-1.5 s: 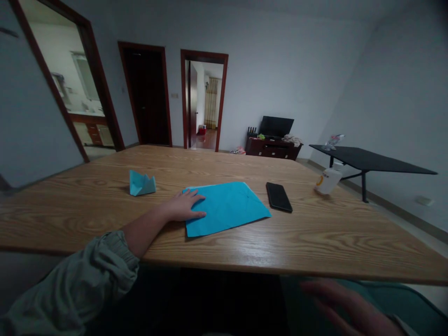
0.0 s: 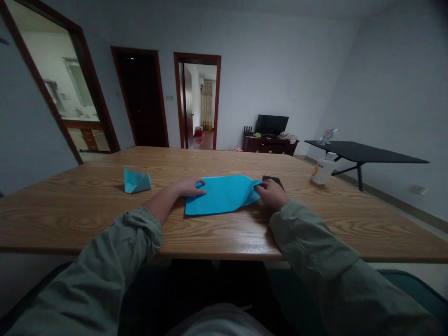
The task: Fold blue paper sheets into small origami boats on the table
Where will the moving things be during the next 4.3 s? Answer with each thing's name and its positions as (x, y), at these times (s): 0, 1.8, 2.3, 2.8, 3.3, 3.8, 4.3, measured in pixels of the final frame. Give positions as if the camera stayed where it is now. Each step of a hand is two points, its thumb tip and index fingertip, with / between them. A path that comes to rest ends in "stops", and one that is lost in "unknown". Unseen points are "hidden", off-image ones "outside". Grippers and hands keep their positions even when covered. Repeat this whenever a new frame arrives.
bright blue paper sheet: (223, 194) (215, 196) (219, 194) (220, 192) (222, 186) (221, 185) (220, 175)
left hand: (206, 193)/(205, 184) (198, 171)/(198, 170) (218, 191)/(215, 182) (219, 191)/(215, 180) (207, 179)/(196, 164) (210, 186)/(209, 172) (206, 181)/(209, 178)
right hand: (254, 185)/(254, 188) (212, 198)/(213, 186) (224, 189)/(225, 179) (226, 184)/(227, 179) (233, 179)/(235, 168) (233, 178)/(232, 167) (236, 182)/(233, 179)

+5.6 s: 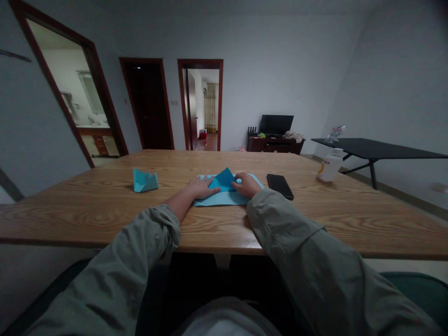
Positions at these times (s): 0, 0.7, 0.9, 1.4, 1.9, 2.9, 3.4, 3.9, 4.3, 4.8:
bright blue paper sheet: (223, 182) (238, 154) (231, 158) (226, 175) (230, 150) (210, 165) (226, 181) (227, 187) stops
left hand: (221, 189)/(214, 176) (233, 178)/(230, 158) (219, 166)/(221, 157) (220, 172)/(221, 168) (229, 165)/(224, 151) (210, 163)/(212, 158) (211, 177)/(212, 170) (219, 192)/(224, 183) (227, 201)/(230, 188) (219, 198)/(225, 192)
right hand: (232, 183)/(233, 182) (237, 159)/(234, 159) (234, 162)/(231, 160) (240, 162)/(243, 150) (249, 152)/(246, 144) (242, 166)/(237, 168) (242, 176)/(242, 173) unknown

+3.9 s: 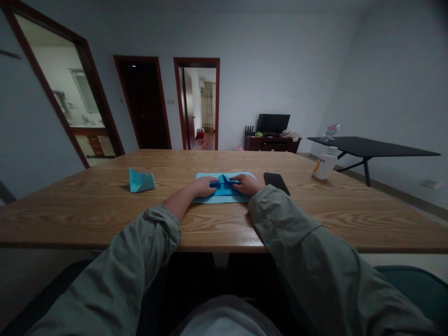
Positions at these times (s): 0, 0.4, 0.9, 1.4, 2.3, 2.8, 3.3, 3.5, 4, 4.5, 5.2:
left hand: (216, 191)/(221, 182) (224, 200)/(227, 187) (216, 197)/(222, 190) (213, 192)/(218, 190) (207, 188)/(203, 183) (207, 190)/(208, 184) (207, 190)/(208, 185) (207, 190)/(207, 184) (208, 187)/(208, 184) (210, 190)/(207, 184) (211, 186)/(205, 186)

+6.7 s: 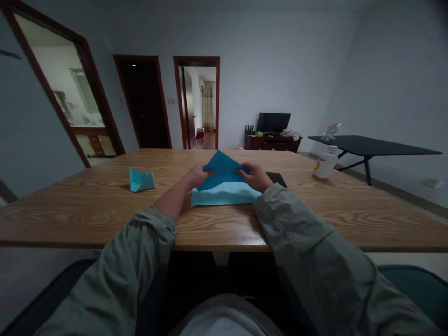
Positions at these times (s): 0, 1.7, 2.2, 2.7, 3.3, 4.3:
bright blue paper sheet: (222, 170) (224, 187) (223, 187) (223, 186) stops
right hand: (237, 170)/(237, 171) (240, 185)/(244, 183) (241, 185)/(244, 183) unknown

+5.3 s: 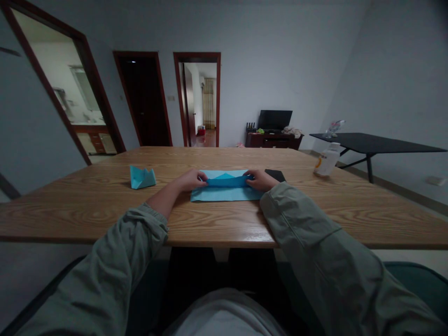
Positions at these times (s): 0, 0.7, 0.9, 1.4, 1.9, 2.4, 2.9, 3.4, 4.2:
bright blue paper sheet: (226, 181) (226, 180) (226, 180) (227, 183) (224, 183) (224, 183) (227, 170) (233, 157) (230, 160)
left hand: (208, 185)/(207, 184) (207, 186)/(207, 184) (208, 185)/(207, 184) (208, 183)/(212, 176) (213, 191)/(213, 185) (217, 183)/(216, 182) (225, 163)/(217, 152) (237, 167)/(236, 161) (229, 168)/(229, 152)
right hand: (247, 181)/(244, 176) (247, 176)/(249, 173) (246, 179)/(246, 177) (244, 183)/(242, 180) (227, 191)/(227, 181) (227, 190)/(226, 175) (231, 179)/(229, 170) (230, 168)/(224, 167) (230, 167)/(225, 159)

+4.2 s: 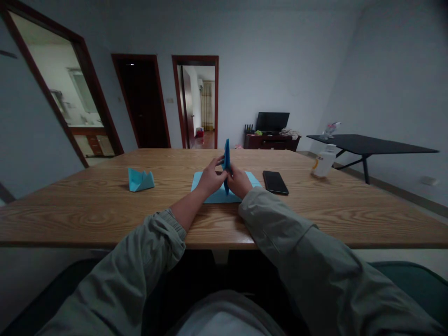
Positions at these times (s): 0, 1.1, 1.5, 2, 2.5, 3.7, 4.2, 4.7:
bright blue paper sheet: (227, 164) (224, 174) (225, 173) (224, 175) (221, 169) (213, 158) stops
left hand: (226, 172)/(226, 157) (210, 171)/(219, 164) (211, 171)/(215, 168) (215, 169)/(219, 168) (215, 170)/(213, 160) (220, 171)/(217, 165) stops
right hand: (227, 171)/(222, 163) (235, 172)/(230, 163) (239, 176)/(230, 164) (238, 177)/(229, 165) (231, 171)/(231, 163) (221, 182)/(217, 163) unknown

